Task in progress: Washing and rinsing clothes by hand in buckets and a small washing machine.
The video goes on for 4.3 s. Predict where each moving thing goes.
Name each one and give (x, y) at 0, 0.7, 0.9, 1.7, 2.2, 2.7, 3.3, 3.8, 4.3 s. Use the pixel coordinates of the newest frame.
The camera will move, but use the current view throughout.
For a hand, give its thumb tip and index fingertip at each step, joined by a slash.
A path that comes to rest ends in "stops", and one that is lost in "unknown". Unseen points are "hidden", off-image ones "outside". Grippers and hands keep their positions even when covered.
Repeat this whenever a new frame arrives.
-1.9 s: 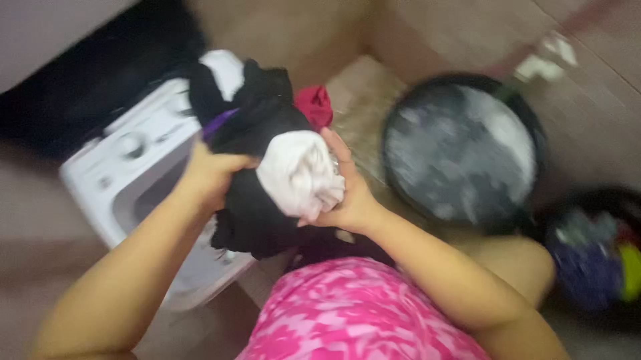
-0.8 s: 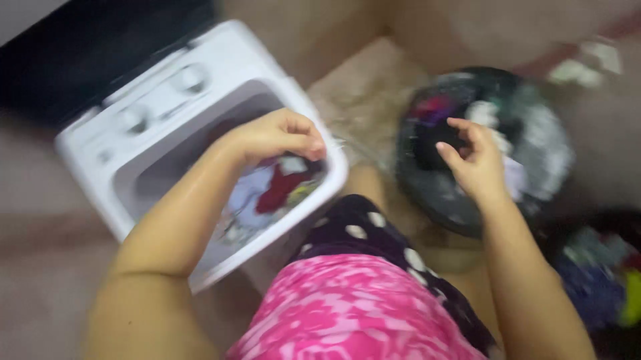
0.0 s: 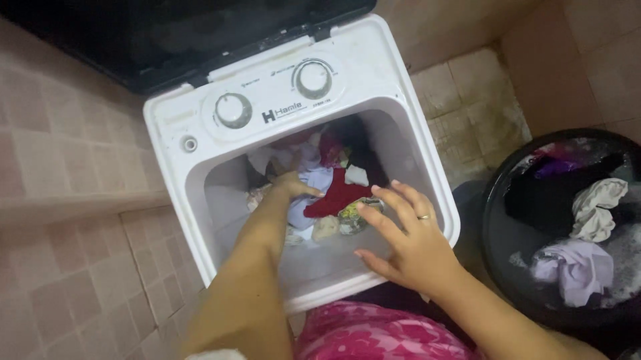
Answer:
pale lavender-blue garment: (309, 195) (309, 184) (319, 185) outside outside (550, 249) (494, 225) (516, 238) (587, 244)
red garment: (335, 195) (335, 195) (336, 194) outside (640, 284) (585, 270) (529, 232) (561, 242) outside
cream garment: hidden hidden hidden hidden outside (585, 315) (547, 271) (547, 271) outside
left hand: (320, 198)/(295, 148) (308, 186)/(300, 165) (319, 188)/(314, 160) (580, 331)/outside (622, 280)/outside (485, 271)/(543, 230) (441, 234)/(460, 209) (485, 235)/(478, 214) (557, 249)/(545, 234)
right hand: (359, 254)/(359, 209) (362, 235)/(365, 211) (361, 226)/(365, 209) outside (578, 330)/outside (495, 277)/(546, 273) (489, 256)/(519, 245) (527, 263)/(533, 254) (612, 305)/outside

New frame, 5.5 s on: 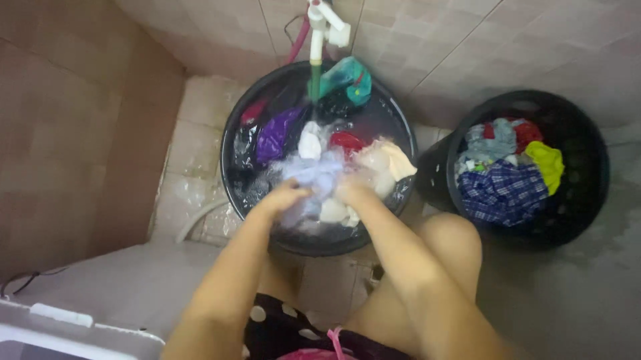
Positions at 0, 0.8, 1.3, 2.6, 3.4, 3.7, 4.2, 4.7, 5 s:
pale lavender-blue garment: (312, 178) (328, 169) (313, 172) (325, 183) (331, 191) (326, 195) (316, 198) (317, 230) (412, 190)
dark grey patterned garment: hidden hidden hidden hidden (314, 262) (314, 262) (314, 262) (314, 262) (344, 232)
left hand: (314, 190)/(308, 185) (285, 172)/(276, 171) (300, 206)/(296, 192) (299, 204)/(289, 170) (321, 174)/(334, 151) (287, 165)/(287, 140) (293, 147)/(307, 149) (329, 190)/(335, 197) (342, 202)/(334, 176)
right hand: (333, 187)/(339, 183) (365, 155)/(381, 133) (327, 198)/(330, 173) (374, 187)/(380, 174) (425, 171)/(378, 161) (379, 162)/(352, 145) (371, 169)/(349, 147) (311, 258)/(309, 248) (449, 174)/(447, 167)

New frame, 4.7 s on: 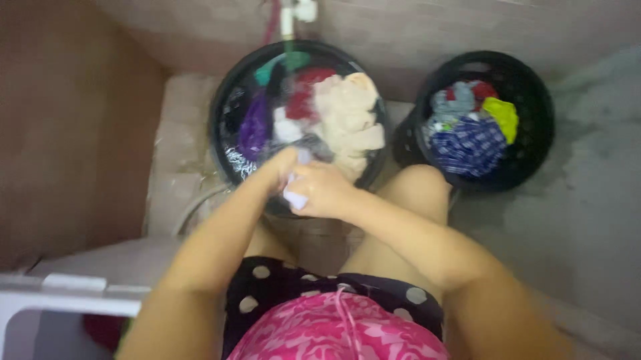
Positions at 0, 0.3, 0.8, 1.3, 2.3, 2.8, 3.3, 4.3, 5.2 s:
pale lavender-blue garment: (297, 182) (386, 132) (485, 100) (415, 104) stops
dark grey patterned garment: (316, 150) (307, 162) (312, 159) (293, 160) (309, 138) (292, 145) (320, 141) (451, 88) (462, 95)
small pinkish-beige garment: (310, 191) (310, 191) (310, 191) (310, 191) (310, 191) (310, 191) (310, 191) (309, 180) (301, 168)
left hand: (307, 156)/(312, 162) (319, 162)/(310, 142) (311, 164)/(307, 148) (287, 173)/(272, 158) (300, 177)/(288, 163) (305, 173)/(290, 138) (308, 158)/(305, 117) (302, 173)/(303, 163) (288, 170)/(279, 165)
right hand: (294, 206)/(291, 195) (408, 122)/(407, 117) (434, 99)/(462, 89) (302, 182)/(297, 164) (296, 167)/(302, 140) (298, 135)/(295, 127) (342, 112)/(313, 120) (474, 72)/(477, 84) (321, 167)/(311, 152)

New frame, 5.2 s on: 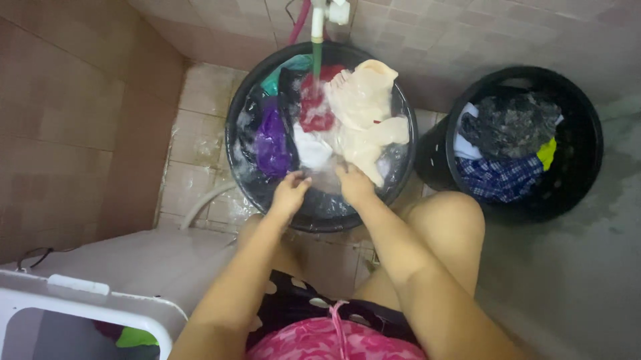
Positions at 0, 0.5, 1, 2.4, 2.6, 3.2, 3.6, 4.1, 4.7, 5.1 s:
black garment with purple patch: (272, 138) (272, 138) (272, 138) (272, 138) (272, 138) (311, 150) (300, 154) (294, 128) (328, 152) (318, 146)
small pinkish-beige garment: (324, 180) (323, 164) (325, 189) (333, 184) (332, 190) (511, 165) stops
left hand: (309, 180)/(300, 173) (314, 143)/(326, 142) (319, 201)/(316, 175) (354, 160)/(351, 162) (347, 170)/(352, 166) (331, 179)/(338, 173) (286, 174)/(287, 165) (262, 129)/(293, 122) (301, 141)/(297, 135) (310, 177)/(304, 168)
right hand: (344, 180)/(334, 163) (332, 166)/(329, 175) (334, 188)/(328, 169) (315, 207)/(318, 204) (320, 203)/(320, 202) (386, 150)/(391, 129) (316, 199)/(309, 170) (306, 145)/(310, 105) (370, 148)/(371, 131) (332, 189)/(319, 157)

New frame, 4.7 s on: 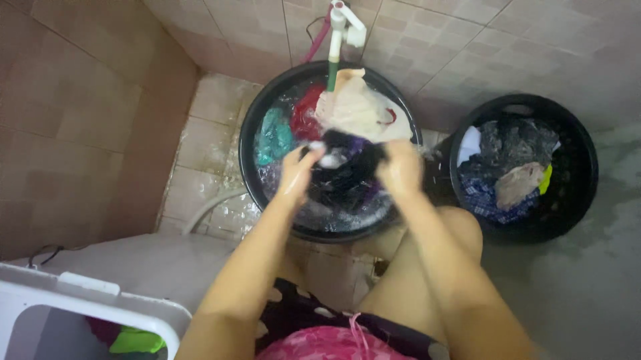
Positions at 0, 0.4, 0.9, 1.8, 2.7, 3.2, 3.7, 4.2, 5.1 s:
black garment with purple patch: (348, 165) (335, 158) (338, 171) (340, 194) (365, 186) (343, 161) (338, 190) (391, 161) (508, 142)
small white cloth: (341, 159) (341, 159) (341, 159) (341, 159) (341, 159) (341, 159) (341, 159) (341, 159) (322, 177)
left hand: (318, 153)/(314, 147) (322, 188)/(316, 179) (331, 147)/(336, 145) (340, 199)/(341, 179) (347, 163)/(352, 147) (311, 114)/(332, 118) (352, 171)/(353, 171) (372, 161)/(405, 126) (319, 209)/(320, 199)
right hand: (385, 163)/(387, 147) (344, 201)/(333, 170) (342, 182)/(360, 145) (350, 181)/(353, 163) (403, 154)/(371, 150) (377, 152)/(374, 160) (314, 239)/(315, 216) (369, 198)/(371, 199) (331, 204)/(331, 177)

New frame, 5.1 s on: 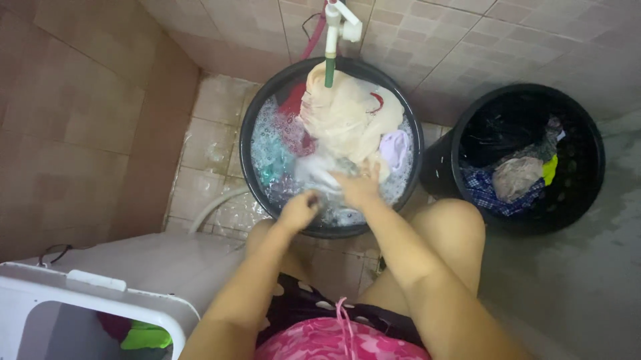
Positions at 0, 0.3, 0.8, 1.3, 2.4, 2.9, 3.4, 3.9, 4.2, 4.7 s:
small white cloth: (320, 173) (330, 175) (344, 166) (343, 188) (354, 163) (469, 168) (477, 185) stops
small white sock: hidden hidden hidden hidden hidden hidden (332, 191) (295, 191) (345, 180) (332, 193)
left hand: (319, 205)/(320, 196) (311, 163)/(328, 168) (319, 158)/(325, 158) (336, 195)/(324, 160) (340, 133)/(348, 132) (349, 183)/(346, 180) (321, 192)/(319, 184) (324, 161)/(336, 165) (300, 158)/(304, 175) (333, 209)/(320, 186)
right hand: (331, 200)/(330, 173) (334, 181)/(331, 168) (364, 154)/(372, 152) (346, 183)/(346, 174) (340, 154)/(348, 150) (455, 157)/(467, 157) (336, 217)/(334, 177) (319, 197)/(324, 189) (378, 158)/(386, 154) (340, 190)/(338, 182)

